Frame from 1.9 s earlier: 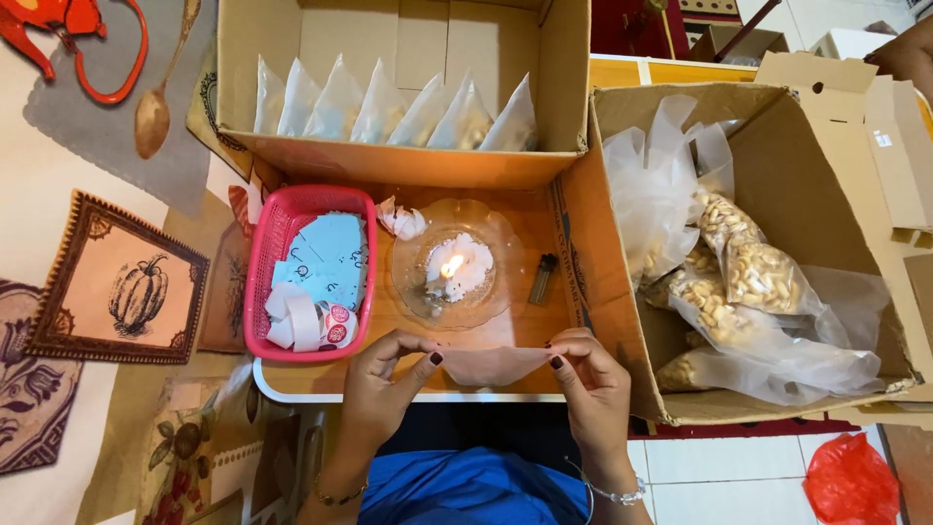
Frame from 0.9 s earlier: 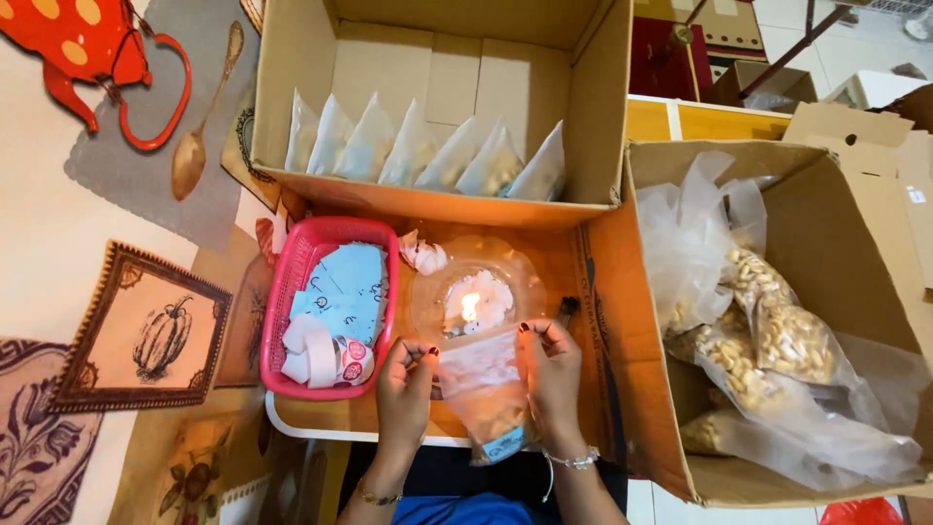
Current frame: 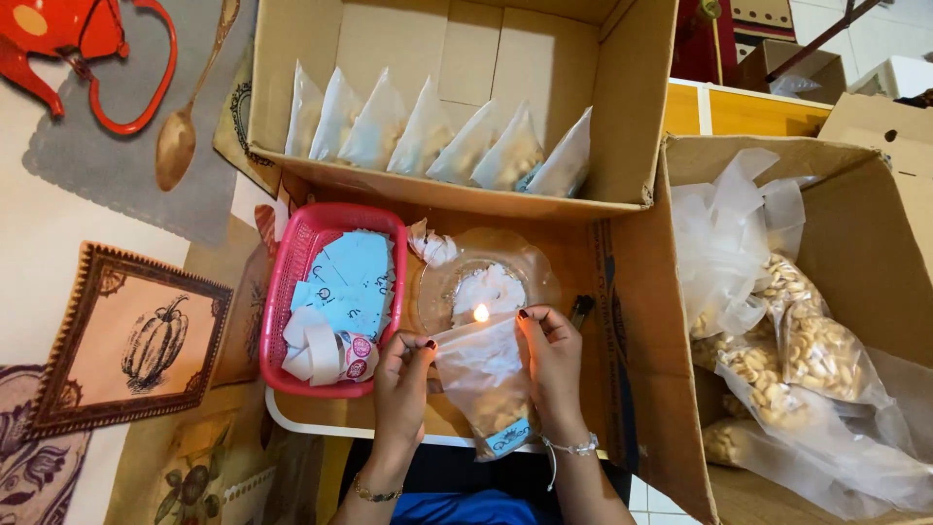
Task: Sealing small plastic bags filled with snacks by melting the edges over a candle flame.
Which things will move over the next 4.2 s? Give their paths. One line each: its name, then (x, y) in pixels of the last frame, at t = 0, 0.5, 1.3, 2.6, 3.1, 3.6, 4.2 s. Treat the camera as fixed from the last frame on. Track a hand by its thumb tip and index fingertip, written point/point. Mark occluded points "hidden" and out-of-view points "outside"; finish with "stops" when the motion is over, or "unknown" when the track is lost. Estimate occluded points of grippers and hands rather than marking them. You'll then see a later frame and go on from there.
small clear snack bag with blue label: (485, 385) (475, 388) (461, 398) (506, 380) (519, 377) (498, 378) (485, 385)
left hand: (428, 346)/(426, 353) (414, 358)/(414, 363) (397, 378)/(397, 381) (450, 339)/(448, 347) (466, 330)/(469, 335) (441, 341)/(442, 343) (423, 350)/(424, 357)
right hand: (522, 316)/(519, 328) (506, 319)/(505, 334) (486, 337)/(490, 347) (541, 316)/(544, 323) (559, 316)/(560, 321) (535, 315)/(536, 319) (518, 319)/(518, 329)

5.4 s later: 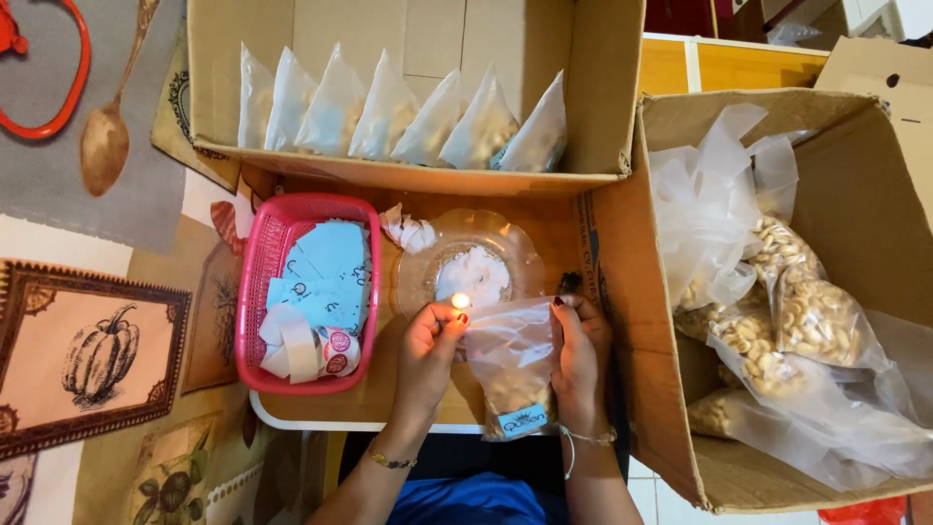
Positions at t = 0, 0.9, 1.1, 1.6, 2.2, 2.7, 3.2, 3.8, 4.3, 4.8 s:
small clear snack bag with blue label: (513, 365) (497, 385) (495, 388) (495, 390) (494, 387) (492, 387) (499, 398) (502, 401) (499, 409) (525, 409)
left hand: (459, 319)/(461, 324) (436, 383)/(422, 371) (431, 389)/(413, 393) (429, 388)/(421, 386) (442, 391)/(440, 380) (434, 391)/(435, 386) (444, 400)/(442, 395) (442, 410)/(443, 421) (428, 425)/(435, 425) (511, 421)/(515, 416)
right hand: (557, 300)/(560, 309) (563, 363)/(560, 363) (561, 372)/(577, 363) (562, 387)/(563, 382) (546, 388)/(553, 377) (551, 388)/(552, 379) (554, 398)/(557, 388) (563, 401)/(561, 397) (568, 410)/(557, 408) (568, 412)/(557, 405)

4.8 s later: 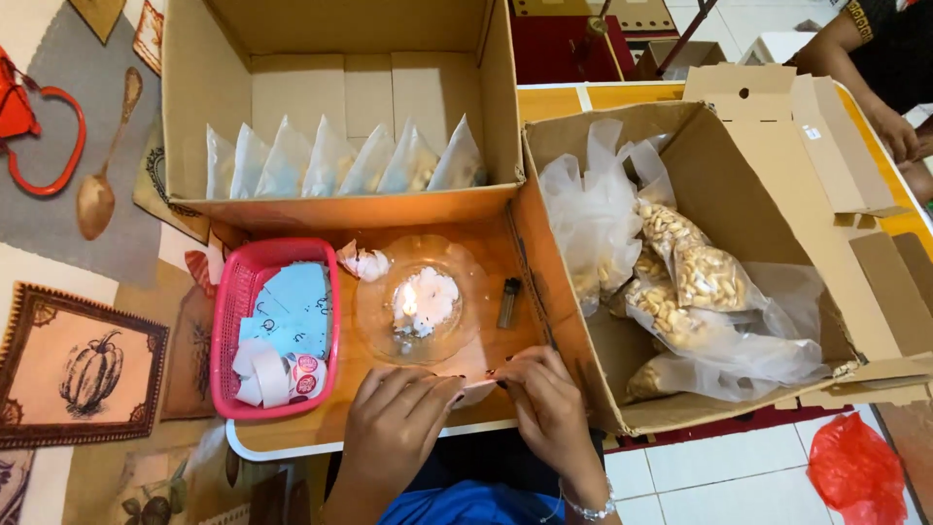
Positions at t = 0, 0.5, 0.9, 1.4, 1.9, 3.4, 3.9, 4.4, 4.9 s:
small clear snack bag with blue label: (466, 379) (460, 368) (461, 370) (459, 379) (447, 370) (454, 387) (440, 385) (440, 383) (448, 382)
left hand: (455, 391)/(457, 384) (461, 387)/(459, 385) (461, 382)/(456, 384) (442, 388)/(441, 384) (446, 384)/(442, 384) (440, 391)/(440, 389) (437, 390)/(435, 394) (437, 384)/(430, 385) (442, 377)/(437, 379)
right hand: (505, 378)/(494, 373) (474, 387)/(473, 375) (470, 375)/(473, 372) (505, 351)/(509, 351) (458, 375)/(456, 368) (467, 372)/(473, 361) (447, 385)/(448, 375) (445, 384)/(450, 372) (452, 378)/(460, 371)

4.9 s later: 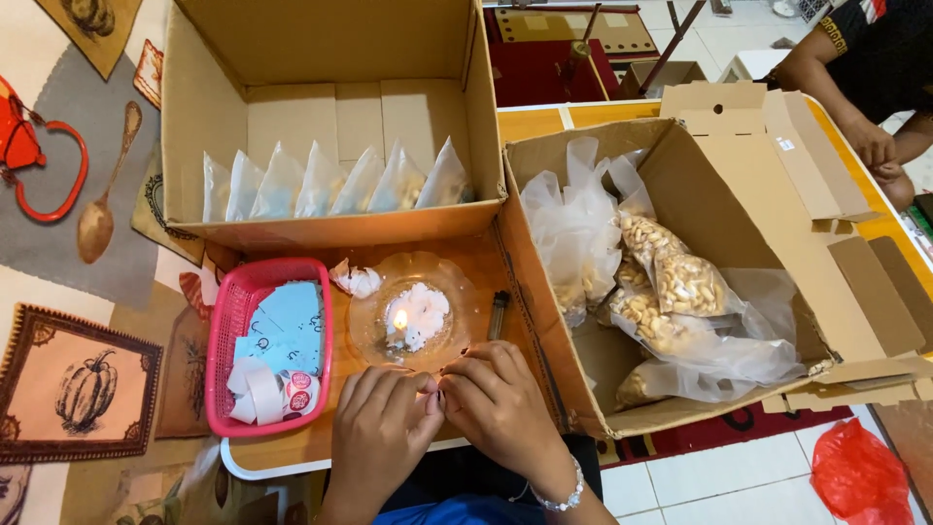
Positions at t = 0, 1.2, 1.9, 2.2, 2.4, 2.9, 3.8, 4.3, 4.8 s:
left hand: (430, 387)/(425, 389) (423, 391)/(415, 394) (417, 394)/(411, 400) (415, 399)/(411, 402) (412, 399)/(404, 405) (375, 406)/(372, 410) (396, 402)/(397, 394) (392, 407)/(397, 396) (400, 405)/(405, 400)
right hand: (439, 387)/(447, 379) (429, 394)/(435, 383) (442, 401)/(439, 383) (434, 397)/(435, 391) (438, 397)/(439, 389) (451, 390)/(452, 385) (467, 375)/(465, 374) (476, 373)/(470, 360) (459, 401)/(450, 387)

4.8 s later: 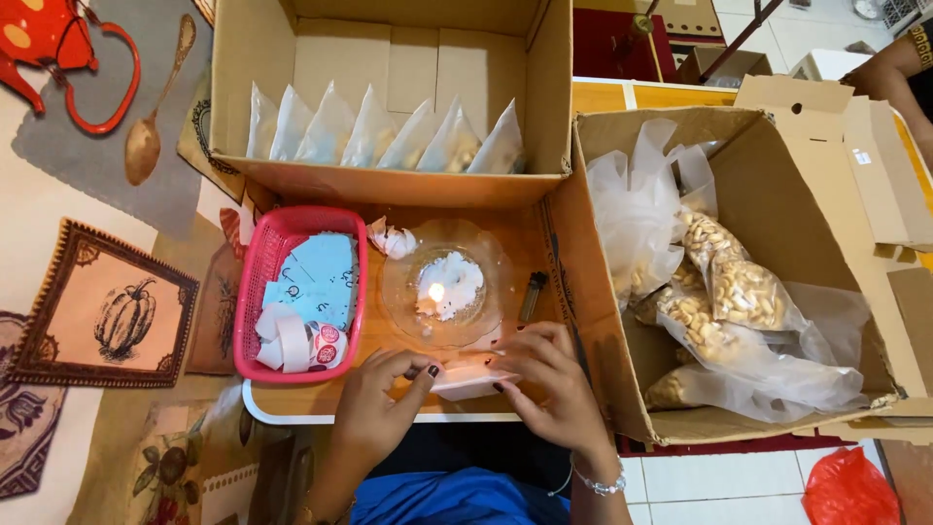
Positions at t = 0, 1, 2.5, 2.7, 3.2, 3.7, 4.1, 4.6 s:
left hand: (432, 372)/(436, 367) (467, 370)/(475, 359) (454, 367)/(468, 365) (449, 368)/(472, 365) (425, 377)/(443, 368) (440, 376)/(459, 374) (423, 373)/(441, 371) (428, 372)/(446, 370)
right hand: (497, 377)/(490, 362) (491, 369)/(490, 364) (493, 356)/(493, 351) (499, 351)/(505, 346) (514, 343)/(511, 334) (489, 360)/(494, 351) (522, 342)/(519, 339) (509, 345)/(513, 339)

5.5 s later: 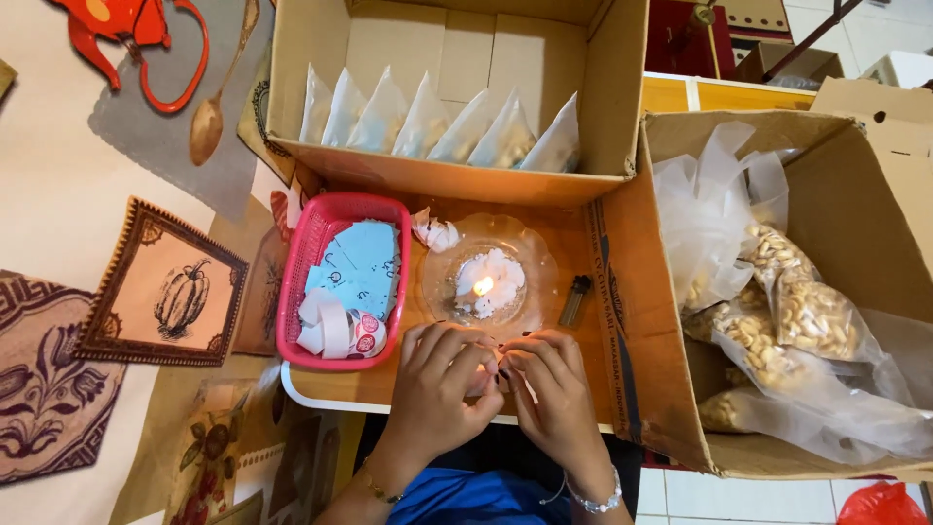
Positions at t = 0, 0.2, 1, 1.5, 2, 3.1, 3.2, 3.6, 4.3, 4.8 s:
small clear snack bag with blue label: (491, 373) (491, 371) (493, 370) (477, 375) (492, 369) (490, 375) (492, 375) (510, 370) (513, 369) (495, 360)
left hand: (485, 374)/(488, 368) (486, 374)/(491, 365) (474, 376)/(476, 370) (440, 377)/(438, 378) (460, 386)/(457, 367) (441, 377)/(441, 380) (427, 378)/(430, 378) (502, 379)/(503, 364) (490, 371)/(501, 373) (478, 353)/(484, 340)
right hand: (507, 366)/(505, 360) (508, 367)/(506, 363) (512, 368)/(511, 368) (510, 370)/(508, 372) (523, 365)/(522, 365) (521, 370)/(519, 365) (524, 368)/(521, 365) (524, 371)/(522, 367) (558, 354)/(562, 348) (522, 340)/(514, 338)

